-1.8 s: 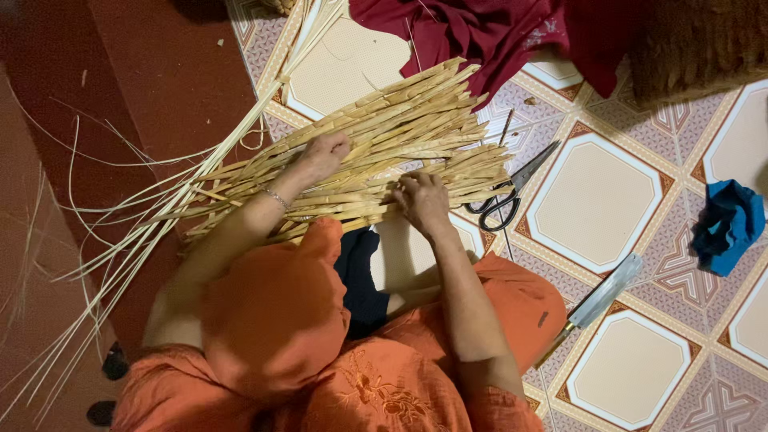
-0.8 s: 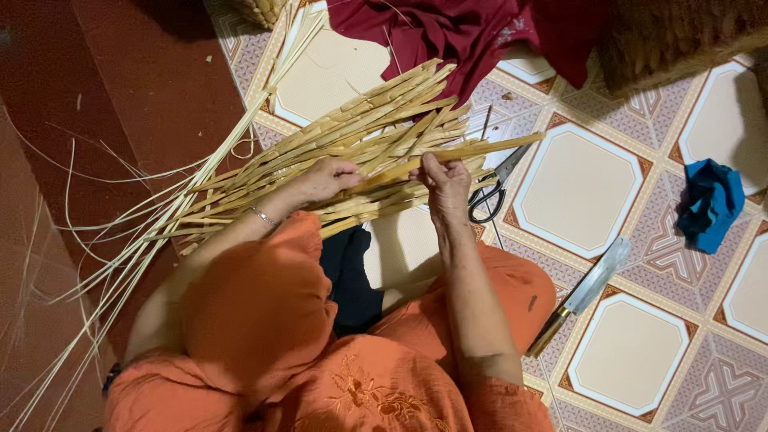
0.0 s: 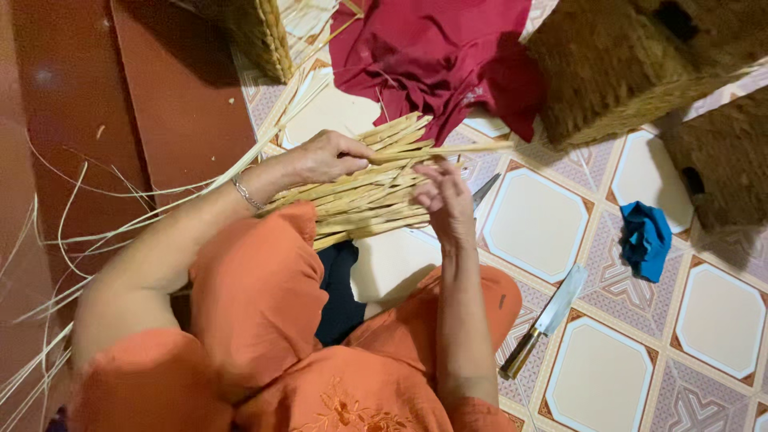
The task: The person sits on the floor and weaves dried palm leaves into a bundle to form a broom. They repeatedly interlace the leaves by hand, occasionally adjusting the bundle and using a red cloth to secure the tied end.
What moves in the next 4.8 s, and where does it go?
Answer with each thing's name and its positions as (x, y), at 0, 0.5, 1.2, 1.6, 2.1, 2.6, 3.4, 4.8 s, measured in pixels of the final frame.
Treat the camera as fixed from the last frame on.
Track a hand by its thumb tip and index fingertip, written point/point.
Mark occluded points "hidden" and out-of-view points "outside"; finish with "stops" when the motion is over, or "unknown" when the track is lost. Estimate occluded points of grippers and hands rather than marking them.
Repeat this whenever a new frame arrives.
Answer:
dried palm leaf strip: (366, 158) (401, 141) (418, 137) (376, 150) hidden hidden hidden hidden
dried palm leaf strip: hidden hidden hidden hidden hidden hidden (337, 166) (370, 137)
left hand: (363, 166)/(375, 158) (390, 148)/(392, 139) (402, 138)/(401, 136) (349, 156)/(337, 163) (332, 188)/(333, 188) (343, 183)/(342, 172) (347, 164)/(350, 162) (387, 138)/(383, 134)
right hand: (446, 176)/(433, 165) (495, 203)/(502, 171) (583, 140)/(579, 129) (541, 130)/(535, 141) (457, 193)/(465, 182) (414, 210)/(416, 205) (407, 229)/(398, 209) (441, 145)/(444, 142)

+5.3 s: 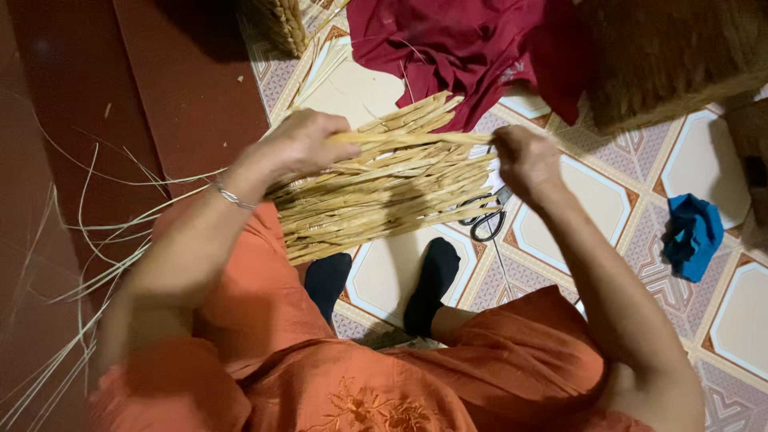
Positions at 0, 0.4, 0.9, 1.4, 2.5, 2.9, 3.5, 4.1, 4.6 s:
dried palm leaf strip: hidden hidden hidden (342, 134) (329, 92) (355, 115) (335, 98) (354, 139) (321, 147)
left hand: (357, 153)/(342, 147) (350, 205)/(333, 200) (360, 144)/(353, 138) (361, 131)/(358, 131) (371, 105)/(373, 99) (392, 134)/(403, 112) (378, 126)/(397, 115) (407, 141)/(405, 129) (403, 149)/(399, 148)
right hand: (495, 138)/(493, 137) (470, 171)/(470, 145) (457, 188)/(459, 175) (458, 177)/(457, 166) (456, 161)/(457, 139) (449, 163)/(454, 173) (443, 167)/(440, 168) (446, 160)/(450, 148) (449, 161)/(449, 168)

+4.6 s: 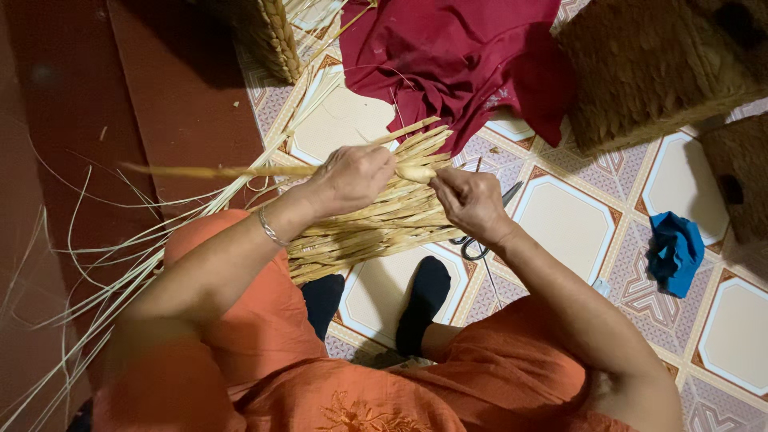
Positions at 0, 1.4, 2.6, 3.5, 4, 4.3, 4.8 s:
dried palm leaf strip: (312, 170) (356, 191) (350, 176) hidden hidden hidden hidden
left hand: (390, 171)/(386, 169) (419, 193)/(425, 168) (378, 179)/(375, 176) (367, 186)/(362, 181) (362, 172)/(357, 168) (370, 166)/(365, 160) (373, 165)/(378, 161)
right hand: (434, 180)/(434, 187) (434, 178)/(436, 179) (464, 177)/(472, 175) (464, 200)/(468, 192) (459, 207)/(463, 204) (457, 210)/(461, 207) (453, 193)/(454, 186)

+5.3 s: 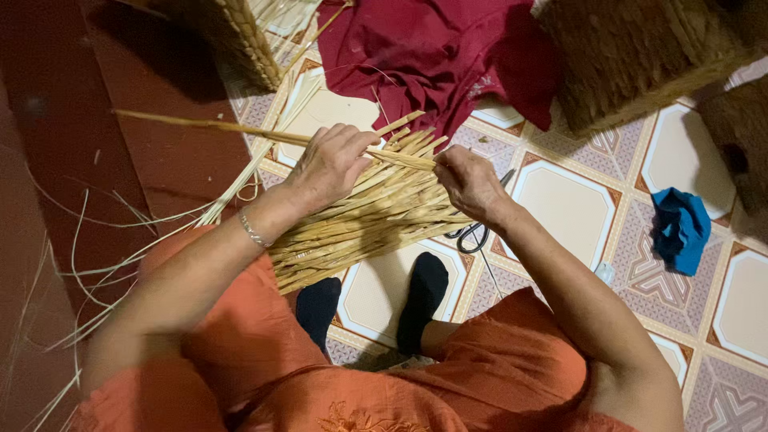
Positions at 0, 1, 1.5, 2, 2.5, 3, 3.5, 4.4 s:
dried palm leaf strip: (314, 143) (349, 155) (318, 184) hidden hidden hidden hidden hidden
dried palm leaf strip: hidden hidden hidden hidden (345, 170) (380, 169) (375, 158) (381, 185)
left hand: (366, 160)/(372, 140) (380, 160)/(374, 156) (356, 180)/(347, 187) (353, 191)/(354, 188) (359, 172)/(360, 176) (395, 177)/(399, 163) (360, 154)/(368, 151) (390, 189)/(386, 196)
right hand: (437, 170)/(439, 164) (430, 165)/(432, 163) (434, 187)/(433, 179) (434, 211)/(433, 192) (433, 209)/(433, 193) (419, 175)/(417, 169) (425, 174)/(424, 177) (420, 180)/(420, 178)

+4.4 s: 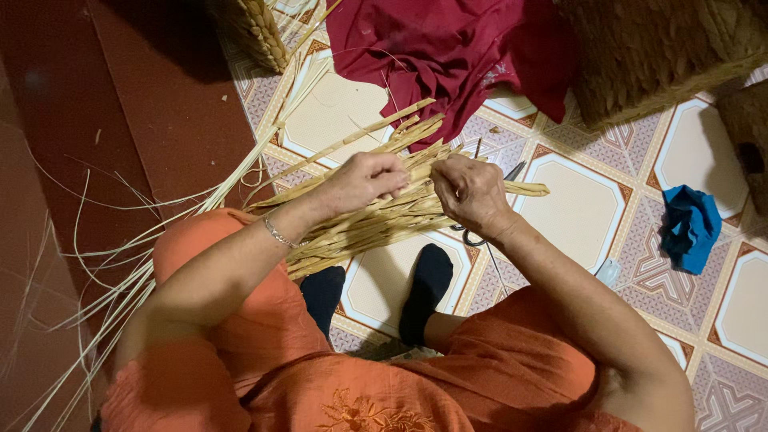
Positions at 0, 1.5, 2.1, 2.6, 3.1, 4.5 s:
dried palm leaf strip: (396, 176) (396, 173) (378, 192) hidden hidden hidden
left hand: (405, 181)/(400, 188) (417, 163)/(412, 162) (355, 195)/(345, 199) (358, 173)/(348, 159) (365, 162)/(365, 167) (397, 166)/(398, 146)
right hand: (436, 173)/(437, 171) (428, 171)/(430, 169) (453, 181)/(456, 179) (453, 212)/(452, 196) (449, 210)/(449, 197) (461, 162)/(457, 150)

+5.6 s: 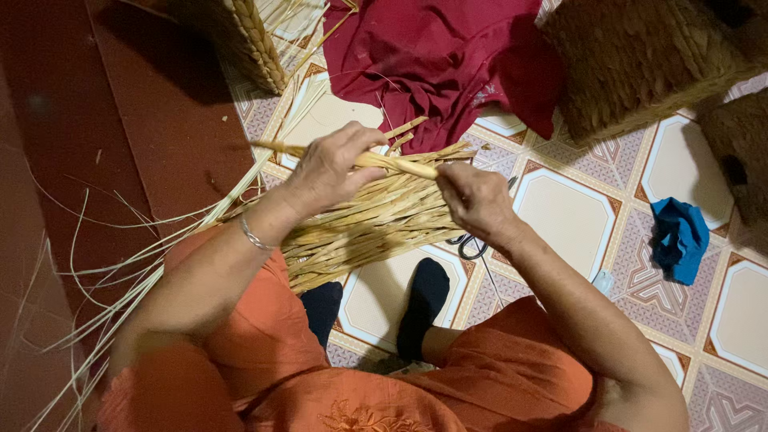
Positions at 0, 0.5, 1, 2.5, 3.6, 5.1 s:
dried palm leaf strip: (348, 156) (342, 148) (329, 137) (365, 175) (374, 189) hidden
left hand: (383, 173)/(382, 146) (366, 163)/(376, 145) (370, 157)/(378, 145) (395, 178)/(394, 168) (411, 186)/(412, 183) (346, 179)/(345, 160)
right hand: (438, 177)/(436, 172) (427, 186)/(418, 175) (436, 186)/(438, 191) (429, 189)/(433, 186) (424, 192)/(430, 191) (459, 183)/(472, 162)

